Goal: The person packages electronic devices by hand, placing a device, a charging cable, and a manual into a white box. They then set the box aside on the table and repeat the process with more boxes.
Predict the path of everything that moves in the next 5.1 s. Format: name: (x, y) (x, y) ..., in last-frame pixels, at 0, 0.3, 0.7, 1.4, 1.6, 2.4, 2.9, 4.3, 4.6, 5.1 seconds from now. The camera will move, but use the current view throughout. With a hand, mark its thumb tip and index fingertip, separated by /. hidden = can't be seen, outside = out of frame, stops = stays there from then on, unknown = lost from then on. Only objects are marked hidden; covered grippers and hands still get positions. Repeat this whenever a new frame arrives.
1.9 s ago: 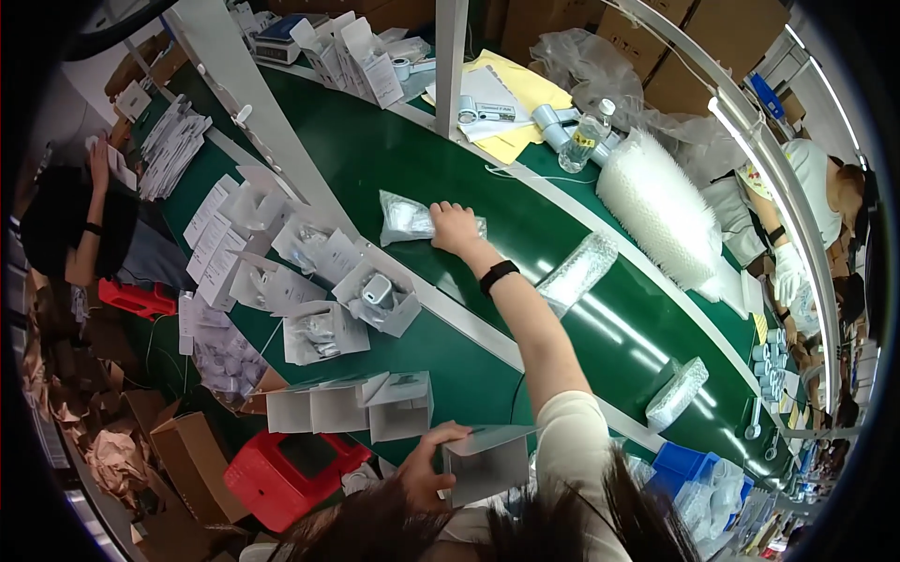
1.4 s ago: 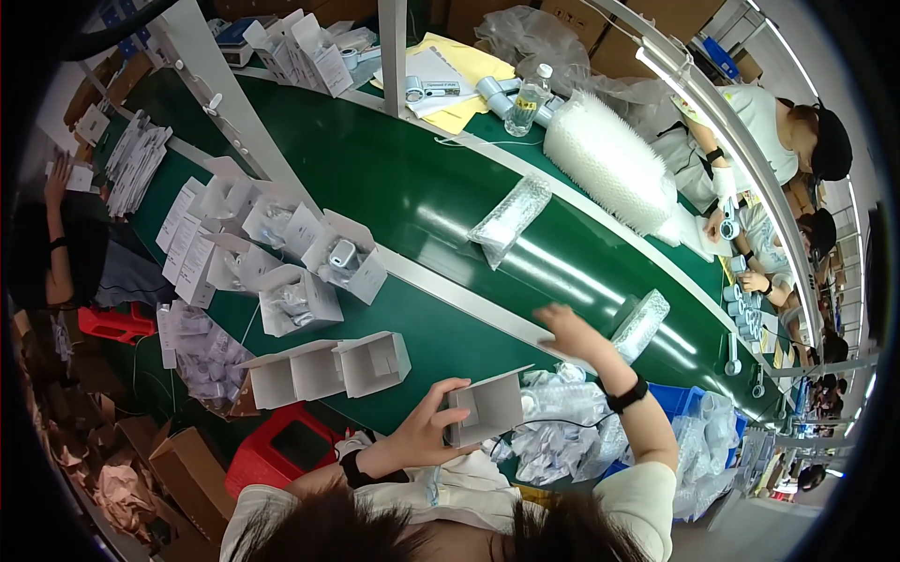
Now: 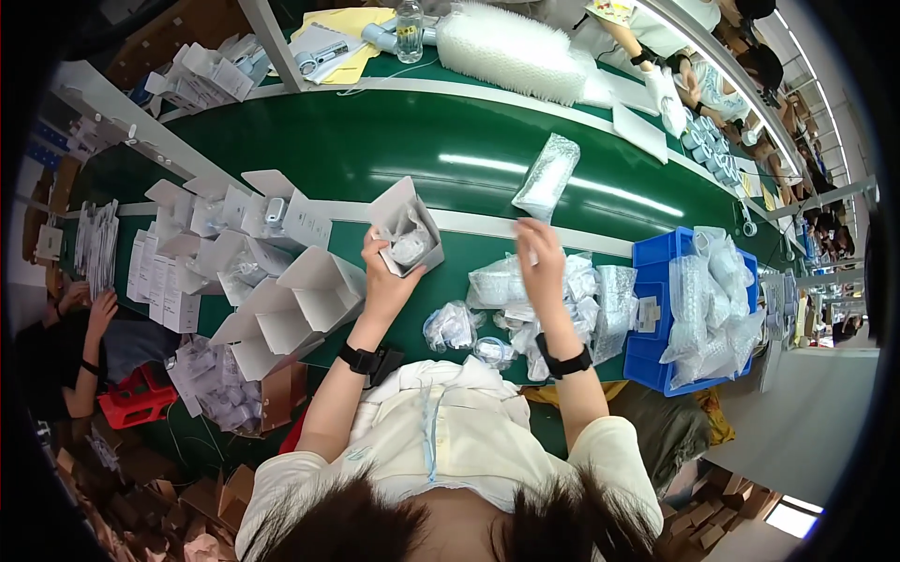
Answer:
white product box: (406, 232) (420, 232) (425, 232) (406, 225) (411, 233) (335, 208) stops
white product box: (325, 288) (325, 288) (325, 288) (325, 288) (325, 288) (325, 288) (399, 255) (435, 229) (447, 237) (414, 247)
bubble-wrapped device: (547, 176) (547, 176) (547, 176) (547, 176) (547, 176) (434, 154) (429, 169) (457, 224) (439, 240) (415, 260)
bagged charging cable: hidden hidden (586, 245) (421, 235) (418, 238) hidden hidden hidden hidden hidden
left hand: (427, 268)/(389, 242) (427, 263)/(412, 231) (420, 244)/(412, 239) (404, 236)/(399, 230) (380, 267)/(372, 245) (349, 323)/(346, 289) (407, 302)/(411, 278) (453, 258)/(416, 225) (455, 272)/(423, 247) (420, 279)/(401, 251)
right hand: (525, 240)/(525, 224) (580, 268)/(585, 255) (595, 250)/(601, 242) (436, 269)/(415, 253) (437, 275)/(429, 239) (430, 161)/(455, 141) (473, 156)/(495, 134) (482, 206)/(494, 192) (438, 234)/(450, 212) (587, 293)/(586, 277)

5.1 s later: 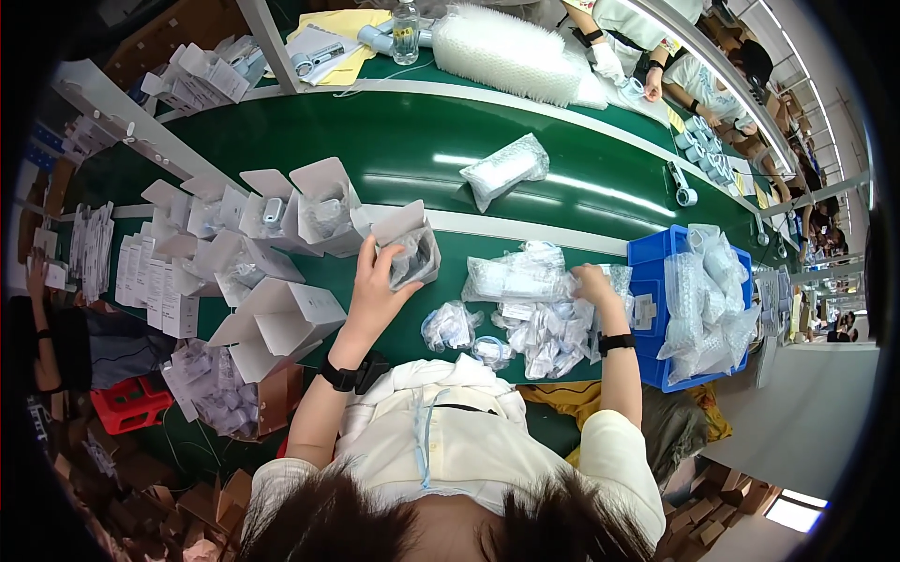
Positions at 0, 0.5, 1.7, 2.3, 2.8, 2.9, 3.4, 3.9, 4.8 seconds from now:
white product box: (405, 249) (404, 248) (402, 258) (406, 250) (406, 252) (409, 250) (419, 248) (375, 198) (375, 198)
white product box: (298, 315) (298, 315) (298, 315) (298, 315) (298, 315) (298, 315) (298, 315) (291, 314) (382, 287)
bubble-wrapped device: (505, 170) (505, 170) (430, 158) (602, 260) hidden hidden hidden hidden hidden
bagged charging cable: hidden (585, 253) (406, 271) (400, 261) (405, 267) (407, 266) (419, 259) (372, 206) (372, 206)
bagged charging cable: hidden hidden hidden hidden hidden (535, 249) (482, 240) hidden hidden
left hand: (412, 281)/(392, 254) (392, 256)/(383, 251) (388, 263)/(384, 253) (401, 280)/(400, 262) (402, 287)/(398, 264) (404, 284)/(399, 263) (406, 276)/(398, 269) (319, 363)/(304, 343) (383, 325)/(382, 324)
right hand: (577, 287)/(575, 272) (590, 255)/(594, 240) (441, 162)/(425, 144) (593, 286)/(609, 270) (535, 256)/(537, 240) (539, 265)/(543, 251) (493, 245)/(483, 217) (453, 279)/(455, 243) (441, 218)/(448, 200)

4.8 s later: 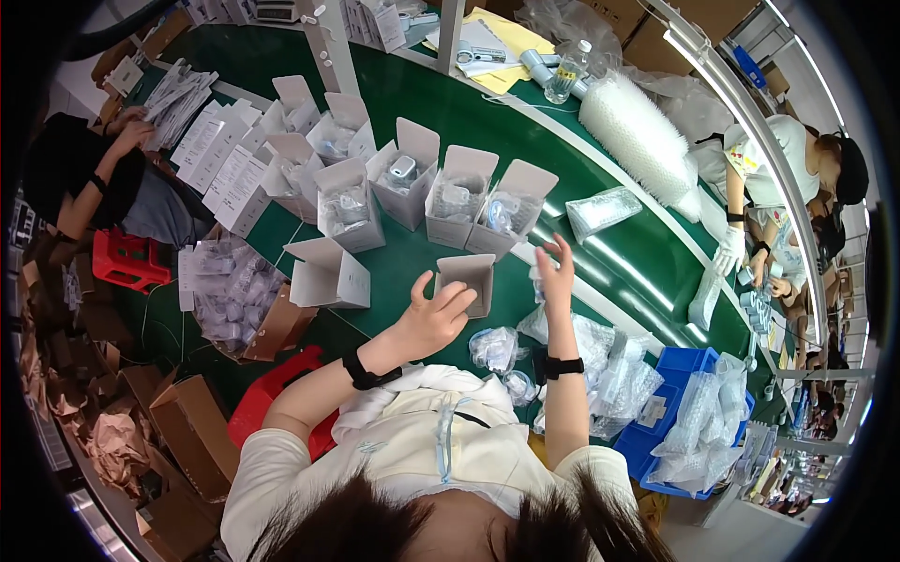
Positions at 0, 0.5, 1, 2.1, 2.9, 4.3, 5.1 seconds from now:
white product box: (458, 200) (458, 200) (458, 200) (458, 200) (458, 200) (458, 200) (446, 219)
white product box: (465, 285) (481, 291) (483, 282) (439, 283) (441, 273) (508, 103) (508, 103)
bubble-wrapped device: (603, 212) (603, 212) (585, 185) (465, 277) (441, 287) (540, 82) (540, 82)
left hand: (455, 319)/(455, 318) (463, 329)/(467, 282) (465, 319)/(474, 271) (429, 313)/(410, 269) (426, 277)/(425, 270) (483, 249)/(482, 239) (449, 247)/(438, 231)
right hand: (539, 253)/(549, 240) (556, 268)/(565, 254) (595, 191)/(614, 199) (475, 287)/(468, 268) (484, 307)/(496, 285) (525, 234)/(557, 190) (577, 187)/(602, 167)

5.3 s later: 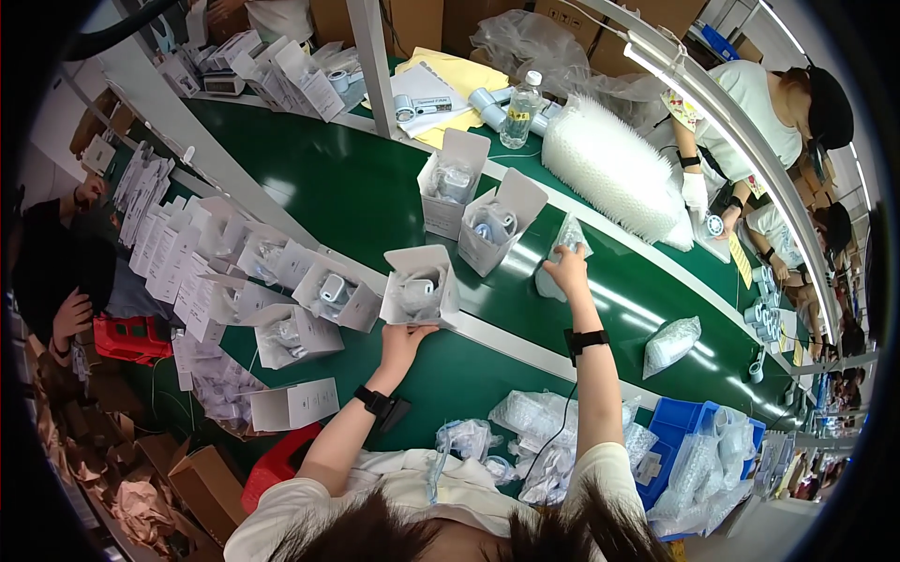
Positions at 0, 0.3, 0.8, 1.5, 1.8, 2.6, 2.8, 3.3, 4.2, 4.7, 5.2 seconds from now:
white product box: (420, 289) (494, 278) (336, 166) stops
white product box: (337, 292) (337, 292) (337, 292) (340, 307) (418, 322) (369, 166) stops
white product box: (295, 336) (295, 336) (295, 336) (291, 326) (355, 324) (476, 213) (476, 213) (476, 213) (476, 213) hidden hidden
group of three white boxes: (246, 263) (246, 263) (246, 263) (246, 263) (246, 263) (246, 263) (246, 263) (277, 258) (249, 283) (289, 275) (395, 235)
bubble-wrapped device: (562, 257) (493, 379) (439, 392) stops
left hand: (430, 330)/(421, 317) (484, 317)/(479, 304) (439, 361)/(436, 340) (281, 332)/(284, 333) (332, 329)/(343, 328) (372, 348)/(380, 320) (146, 291)/(146, 276) (245, 271)/(264, 257) (239, 288)/(247, 272) (272, 272)/(279, 254) (380, 235)/(371, 219)
right hand: (544, 269)/(554, 253) (490, 387)/(495, 364) (411, 319)/(423, 264) (357, 338)/(361, 287) (428, 354)/(427, 320) (506, 278)/(539, 245) (378, 300)/(398, 252) (299, 278)/(321, 249) (287, 295)/(314, 265) (351, 287)/(374, 254) (445, 260)/(461, 246)

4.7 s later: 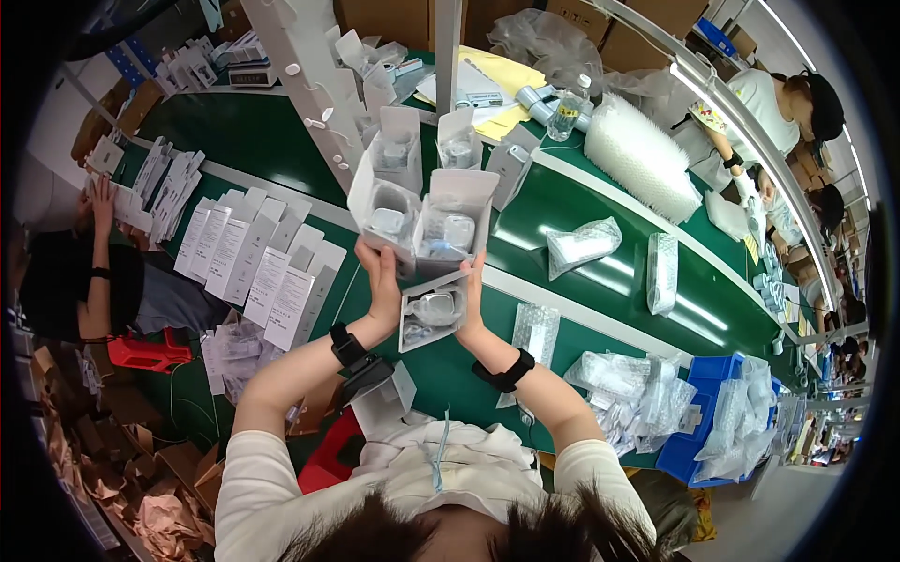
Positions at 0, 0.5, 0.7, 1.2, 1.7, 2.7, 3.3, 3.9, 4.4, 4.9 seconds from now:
white product box: (384, 400) (384, 400) (384, 400) (384, 400) (384, 400) (511, 326) (508, 310) (438, 323) (437, 326) (435, 314)
group of three white boxes: (425, 246) (511, 212) (526, 200) (520, 163) (438, 154) stops
bubble-wrapped device: (582, 246) (582, 246) (582, 246) (582, 246) (537, 217) (603, 341) (519, 335) (447, 324) (453, 325) (456, 322)
bubble-wrapped device: (662, 273) (662, 273) (662, 273) (662, 273) (662, 273) (662, 273) (662, 273) (555, 238) (570, 368) (570, 368)
bubble-wrapped device: hidden hidden (692, 279) (692, 279) (692, 279) (692, 279) (692, 279) (692, 279) (649, 269) (649, 368)
left hand: (379, 248)/(374, 233) (474, 215)/(456, 202) (490, 203)/(475, 190) (481, 173)/(474, 159) (421, 198)/(422, 193) (500, 353)/(512, 324) (497, 357)/(480, 329) (438, 354)/(421, 327) (438, 356)/(427, 326) (432, 347)/(422, 317)
right hand: (462, 261)/(472, 233) (524, 240)/(529, 229) (535, 232)/(543, 224) (525, 201)/(546, 192) (560, 237)/(559, 213) (644, 358)/(637, 345) (514, 323)/(522, 308) (534, 274)/(551, 250) (610, 266)/(633, 260) (635, 408)/(649, 403)

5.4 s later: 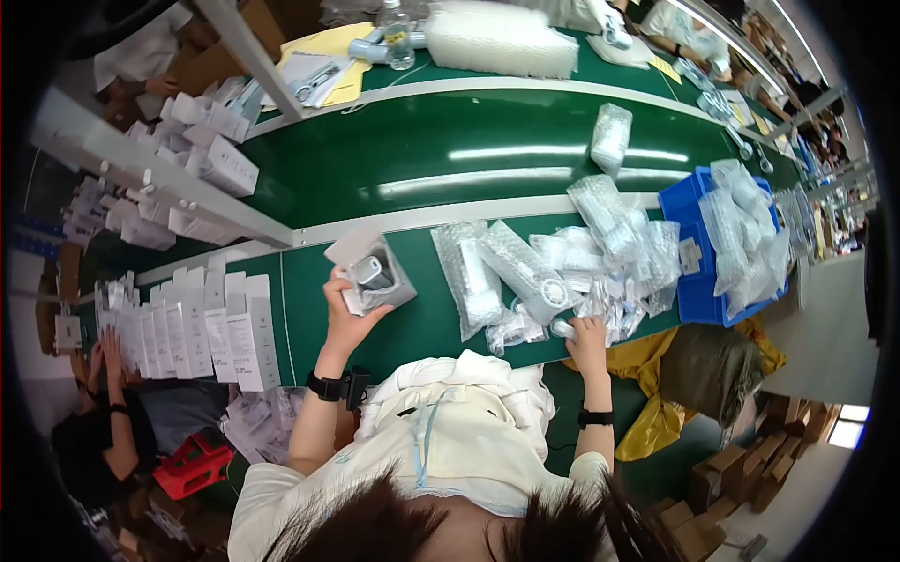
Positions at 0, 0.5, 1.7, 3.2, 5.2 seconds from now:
white product box: (370, 273) (374, 270) (412, 138) (192, 127) hidden
white product box: (250, 337) (250, 337) (360, 319) (374, 251) (409, 137)
white product box: hidden hidden (229, 326) (229, 326) (334, 313)
bubble-wrapped device: (610, 138) (610, 138) (610, 138) (377, 263) (428, 147)
bagged charging cable: (565, 329) (405, 285) (411, 137) hidden hidden
left hand: (385, 307)/(342, 284) (366, 280)/(358, 276) (364, 318)/(333, 276) (389, 284)/(344, 255) (345, 314)/(326, 292)
right hand: (571, 339)/(575, 321) (438, 283)/(425, 264) (411, 148)/(428, 107) (591, 277)/(604, 268) (407, 173)/(431, 111)

